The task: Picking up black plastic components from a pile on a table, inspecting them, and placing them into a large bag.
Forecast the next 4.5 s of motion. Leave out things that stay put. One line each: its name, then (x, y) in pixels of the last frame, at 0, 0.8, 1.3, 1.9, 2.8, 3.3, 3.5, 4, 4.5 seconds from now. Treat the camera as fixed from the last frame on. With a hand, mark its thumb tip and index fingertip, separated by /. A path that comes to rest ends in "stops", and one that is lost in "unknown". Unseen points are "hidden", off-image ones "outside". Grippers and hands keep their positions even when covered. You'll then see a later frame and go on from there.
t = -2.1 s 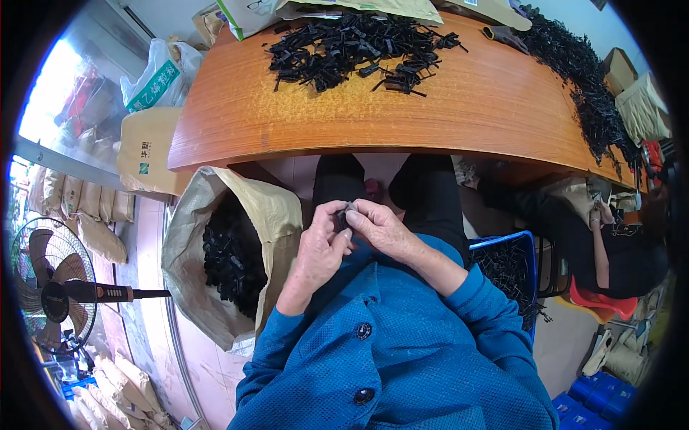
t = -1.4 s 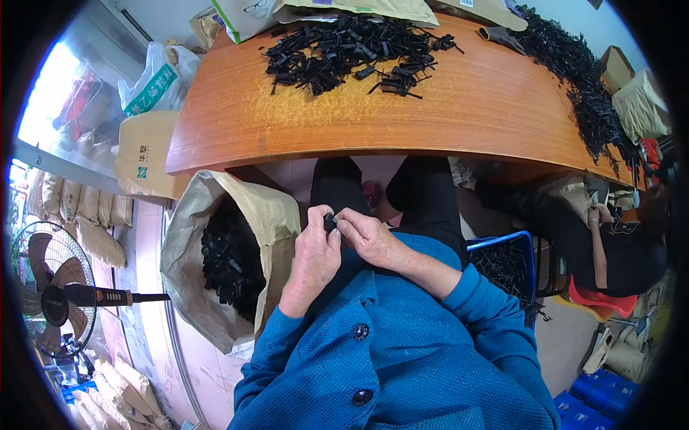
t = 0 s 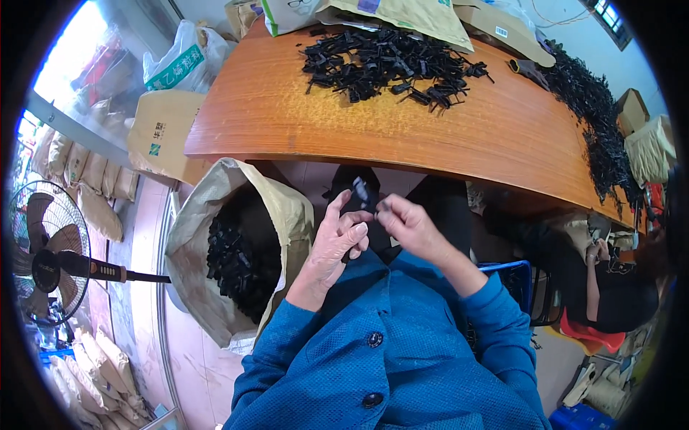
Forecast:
small metal trimming blade: hidden (365, 229) (361, 232) (383, 218) (382, 215) (368, 228) (367, 228) (359, 227) (353, 223)
black plastic component: (362, 193) (358, 229) (359, 234) (348, 218) (376, 237) (367, 224) (369, 224) (362, 225) (354, 225)
left hand: (362, 224)/(351, 196) (367, 237)/(361, 220) (359, 237)/(358, 222) (343, 217)/(345, 198) (376, 246)/(382, 219) (361, 236)/(362, 213) (361, 236)/(363, 212) (357, 236)/(359, 211) (348, 231)/(353, 208)
right hand: (381, 212)/(381, 217) (374, 232)/(370, 234) (366, 236)/(366, 236) (374, 226)/(370, 225) (375, 227)/(374, 230) (376, 228)/(360, 223) (372, 231)/(357, 224) (366, 227)/(351, 220) (354, 226)/(343, 218)

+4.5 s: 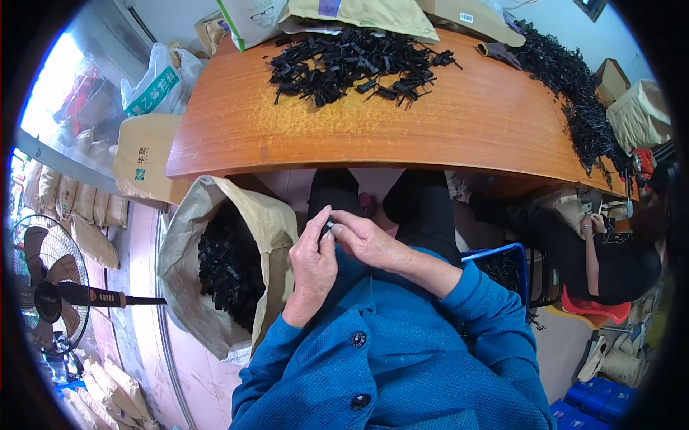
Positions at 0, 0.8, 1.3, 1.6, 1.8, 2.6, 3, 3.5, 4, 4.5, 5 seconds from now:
small metal trimming blade: (331, 225) hidden hidden (351, 221) (342, 227) (339, 227) (358, 215) (359, 213) (348, 225) (346, 223) (343, 221)
black plastic component: (388, 94) (376, 91) (333, 229) (337, 224) (331, 226) (334, 230) (322, 221) (350, 239) (343, 225) (346, 223) (338, 220)
left hand: (326, 233)/(328, 210) (275, 230)/(261, 204) (317, 222)/(345, 209) (340, 231)/(343, 216) (346, 238)/(335, 216) (336, 233)/(334, 220) (321, 223)/(323, 203) (350, 242)/(355, 220) (340, 235)/(340, 211) (343, 234)/(344, 209) (338, 231)/(338, 206)
right hand: (332, 227)/(320, 220) (386, 103)/(388, 92) (358, 226)/(335, 216) (358, 225)/(345, 206) (350, 229)/(347, 226) (343, 231)/(342, 231) (350, 226)/(345, 225) (351, 229)/(349, 231) (357, 225)/(340, 225) (350, 224)/(336, 220) (346, 223)/(333, 217)

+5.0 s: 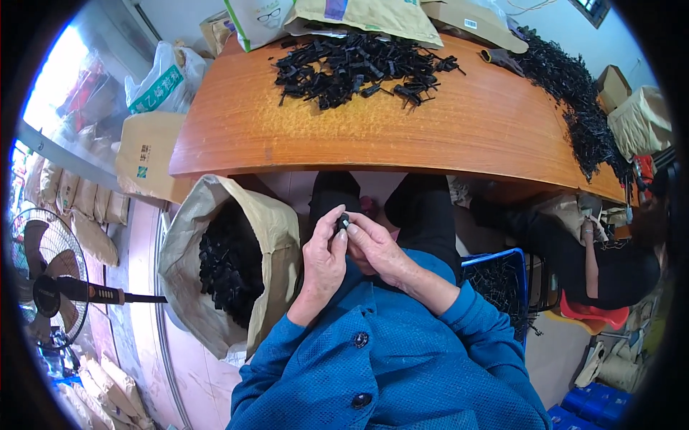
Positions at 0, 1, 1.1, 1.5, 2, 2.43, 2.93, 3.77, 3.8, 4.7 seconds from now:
small metal trimming blade: (346, 224) hidden hidden hidden hidden hidden (362, 222) (347, 233) stops
black plastic component: (341, 221) (346, 235) (345, 234) (350, 252) (344, 264) hidden hidden hidden hidden hidden
black plastic component: (406, 94) (406, 94) (406, 94) (405, 93) (416, 89) (337, 202) (348, 230) (340, 235) stops
left hand: (341, 233)/(341, 208) (345, 242)/(344, 218) (347, 243)/(347, 219) (347, 240)/(353, 236) (347, 237)/(352, 239) (352, 227)/(335, 200) (358, 244)/(352, 217) (347, 240)/(342, 228) stops
right hand: (348, 225)/(335, 220) (406, 115)/(412, 107) (413, 108)/(415, 100) (421, 112)/(415, 108) (428, 81)/(424, 84) (359, 210)/(354, 208) (353, 235)/(355, 228) (351, 237)/(348, 240) stops

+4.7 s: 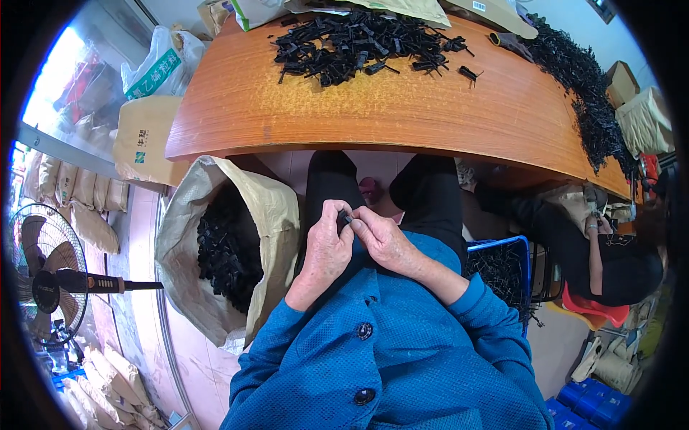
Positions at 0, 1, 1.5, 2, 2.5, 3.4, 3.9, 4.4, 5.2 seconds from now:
small metal trimming blade: (349, 219) (373, 199) (372, 200) (355, 210) (350, 211) (347, 212) hidden hidden hidden
black plastic component: (342, 220) (345, 212) (357, 220) (351, 206) (349, 209) (344, 213) hidden hidden hidden
black plastic component: (467, 73) (467, 73) (467, 73) (467, 73) (467, 73) (467, 73) (467, 73) (449, 86) (339, 206)
left hand: (348, 224)/(345, 211) (341, 210)/(350, 191) (367, 229)/(369, 202) (351, 216)/(351, 191) (349, 220)/(349, 194) (342, 220)/(345, 198) (203, 226)/(200, 208) (265, 218)/(253, 195) (350, 219)/(346, 189)
right hand: (353, 222)/(352, 223) (364, 211)/(356, 208) (363, 211)/(357, 212) (361, 211)/(345, 205) (356, 211)/(341, 200) (351, 215)/(340, 210) (469, 93)/(475, 89) (458, 102)/(457, 100) (363, 207)/(358, 211)

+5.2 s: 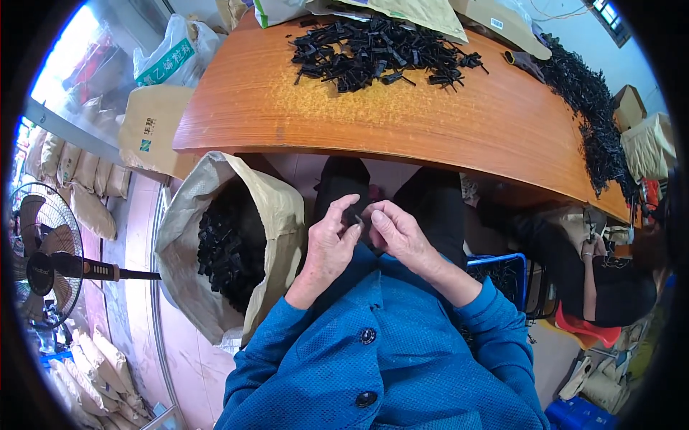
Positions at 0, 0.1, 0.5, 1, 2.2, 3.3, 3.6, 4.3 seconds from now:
small metal trimming blade: hidden (363, 218) (355, 223) hidden (361, 219) hidden hidden (369, 202)
black plastic component: (392, 77) (392, 77) (392, 77) (392, 77) (392, 77) (392, 77) (394, 80) (358, 206)
left hand: (358, 228)/(357, 198) (356, 229)/(354, 201) (351, 231)/(353, 212) (346, 218)/(341, 197) (352, 230)/(356, 203) (236, 219)/(232, 195) (220, 227)/(216, 207) (371, 237)/(352, 188)
right hand: (372, 217)/(366, 220) (370, 220)/(363, 223) (361, 226)/(358, 226) (364, 217)/(361, 213) (370, 219)/(351, 214) (378, 116)/(379, 110) (406, 83)/(403, 73) (362, 210)/(359, 215)

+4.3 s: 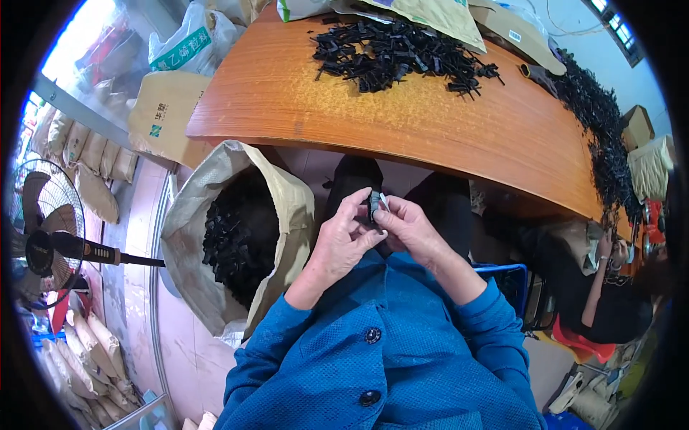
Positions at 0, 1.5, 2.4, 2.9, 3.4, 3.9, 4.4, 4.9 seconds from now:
small metal trimming blade: (384, 202) (373, 227) (387, 216) (388, 216) (373, 229) (363, 233) (391, 196) (417, 159)
black plastic component: (375, 205) (373, 224) (351, 213) (379, 236) (365, 231) (361, 234) (294, 212) hidden
left hand: (383, 237)/(368, 187) (368, 236)/(370, 212) (348, 219)/(344, 196) (370, 239)/(375, 215) (364, 242)/(367, 216) (358, 240)/(359, 224) (302, 217)/(292, 201) (282, 222)/(265, 189)
right hand: (377, 210)/(373, 214) (378, 228)/(365, 214) (378, 225)/(372, 223) (380, 226)/(375, 231) (378, 231)/(372, 244) (367, 235)/(362, 238) (369, 177)/(370, 173) (415, 78)/(419, 77)

